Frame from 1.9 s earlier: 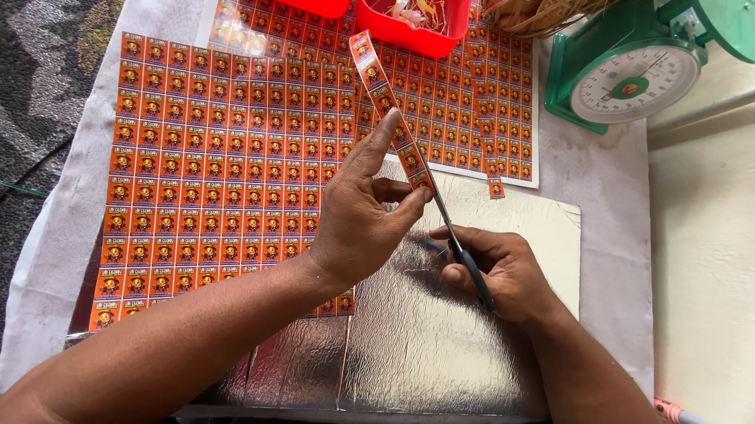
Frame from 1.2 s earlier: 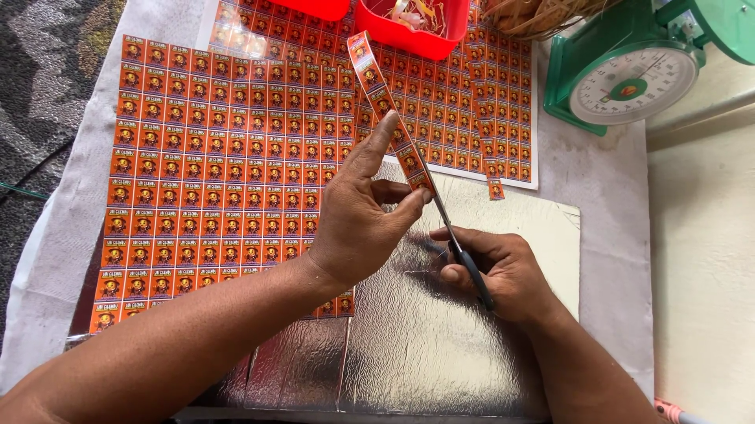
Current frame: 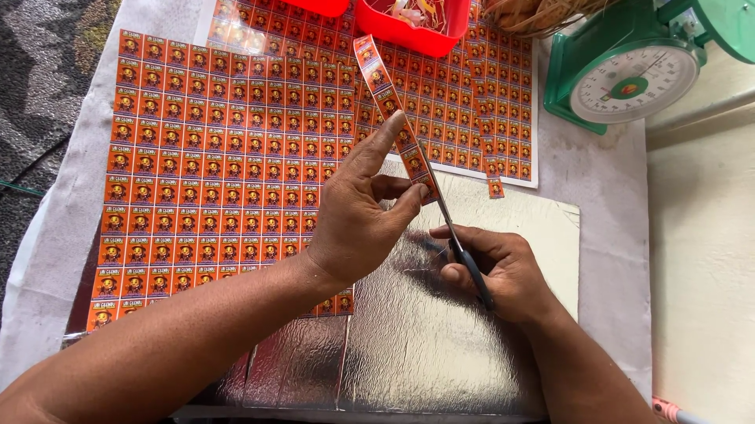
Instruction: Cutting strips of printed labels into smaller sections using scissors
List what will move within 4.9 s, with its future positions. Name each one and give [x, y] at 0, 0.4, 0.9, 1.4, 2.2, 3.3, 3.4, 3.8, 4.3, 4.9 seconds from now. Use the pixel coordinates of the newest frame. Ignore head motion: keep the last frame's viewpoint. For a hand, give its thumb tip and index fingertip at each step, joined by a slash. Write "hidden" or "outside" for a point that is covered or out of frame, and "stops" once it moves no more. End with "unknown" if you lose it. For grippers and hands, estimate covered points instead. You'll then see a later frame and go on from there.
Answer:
left hand: [420, 192]/[399, 114] [419, 192]/[399, 113] [419, 190]/[398, 115] [420, 192]/[402, 116] [421, 191]/[403, 116] [421, 194]/[400, 116] [420, 193]/[401, 115] [414, 179]/[400, 115] [422, 193]/[410, 122] [422, 191]/[410, 124]

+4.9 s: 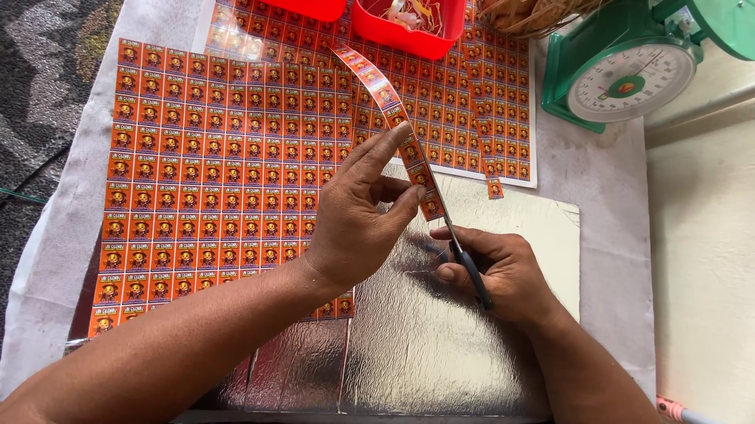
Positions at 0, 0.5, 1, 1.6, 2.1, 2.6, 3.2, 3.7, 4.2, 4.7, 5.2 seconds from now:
long strip of orange labels: [398, 120] [396, 119] [403, 127] [402, 129] [402, 128] [399, 128] [404, 131] [404, 132] [403, 132] [410, 140] [409, 140]
left hand: [419, 194]/[407, 127] [416, 188]/[406, 128] [422, 193]/[410, 130] [422, 192]/[409, 129] [421, 192]/[409, 130] [415, 178]/[407, 131] [419, 190]/[411, 135] [419, 192]/[412, 134] [417, 191]/[410, 135] [425, 200]/[415, 142] [423, 200]/[416, 139]

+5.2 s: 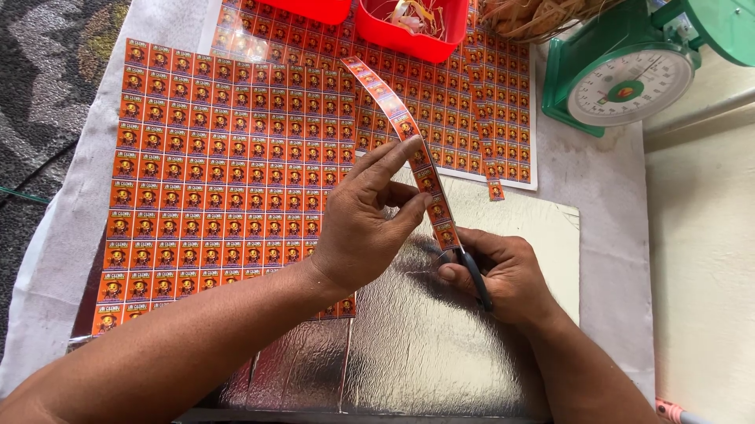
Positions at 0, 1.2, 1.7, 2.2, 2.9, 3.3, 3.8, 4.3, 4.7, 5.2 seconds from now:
black-handled scissors: [462, 250] [463, 253] [463, 253] [465, 257] [469, 263] stops
right hand: [440, 273]/[432, 239] [442, 273]/[430, 238] [438, 272]/[430, 237] [439, 274]/[433, 239] [438, 272]/[428, 239] [438, 273]/[426, 236] [426, 284]/[421, 239] [429, 282]/[423, 236] stops

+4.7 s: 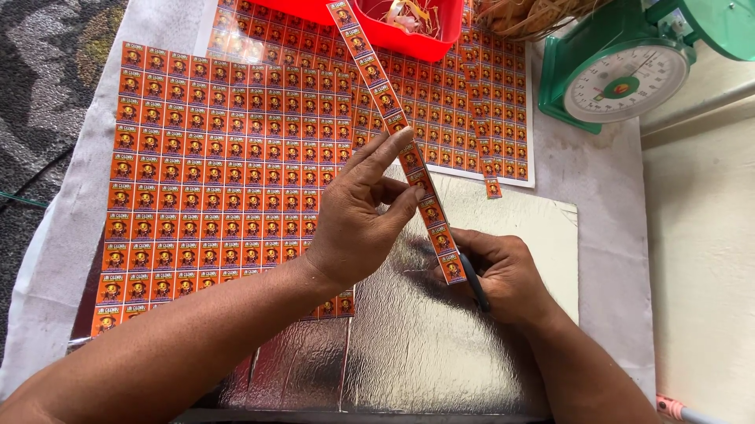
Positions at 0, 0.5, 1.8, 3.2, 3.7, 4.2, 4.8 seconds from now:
long strip of orange labels: [403, 140] [403, 139] [407, 148] [409, 156] stops

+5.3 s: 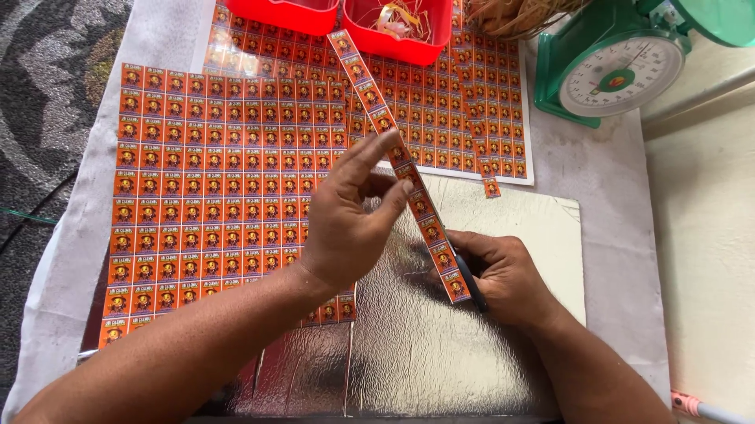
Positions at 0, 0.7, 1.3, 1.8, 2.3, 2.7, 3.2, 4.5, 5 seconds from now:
long strip of orange labels: [402, 164] [410, 169] [410, 171] [410, 171] [416, 181] [416, 179] [415, 179] [420, 191] [420, 190]
left hand: [408, 185]/[392, 131] [416, 198]/[399, 139] [415, 198]/[399, 138] [414, 196]/[398, 138] [418, 201]/[402, 143] [418, 202]/[403, 143] [419, 202]/[402, 144] [413, 191]/[393, 134] [413, 192]/[394, 134]

